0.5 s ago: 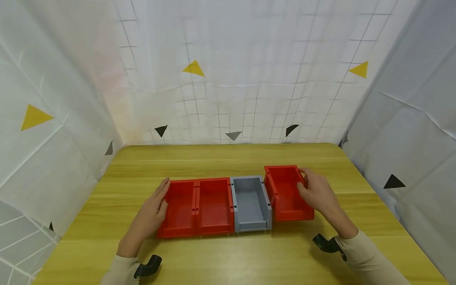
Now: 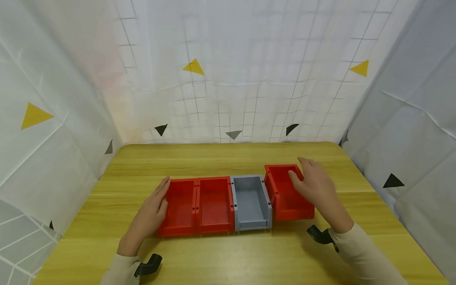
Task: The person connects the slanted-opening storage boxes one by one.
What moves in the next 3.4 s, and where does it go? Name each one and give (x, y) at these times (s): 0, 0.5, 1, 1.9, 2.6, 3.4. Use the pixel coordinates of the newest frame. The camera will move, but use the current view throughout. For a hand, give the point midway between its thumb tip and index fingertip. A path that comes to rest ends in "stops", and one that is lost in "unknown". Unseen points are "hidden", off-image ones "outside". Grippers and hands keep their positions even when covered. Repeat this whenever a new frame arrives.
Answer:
right hand: (298, 167) (266, 166) (257, 171) (255, 175) (254, 177) (261, 174)

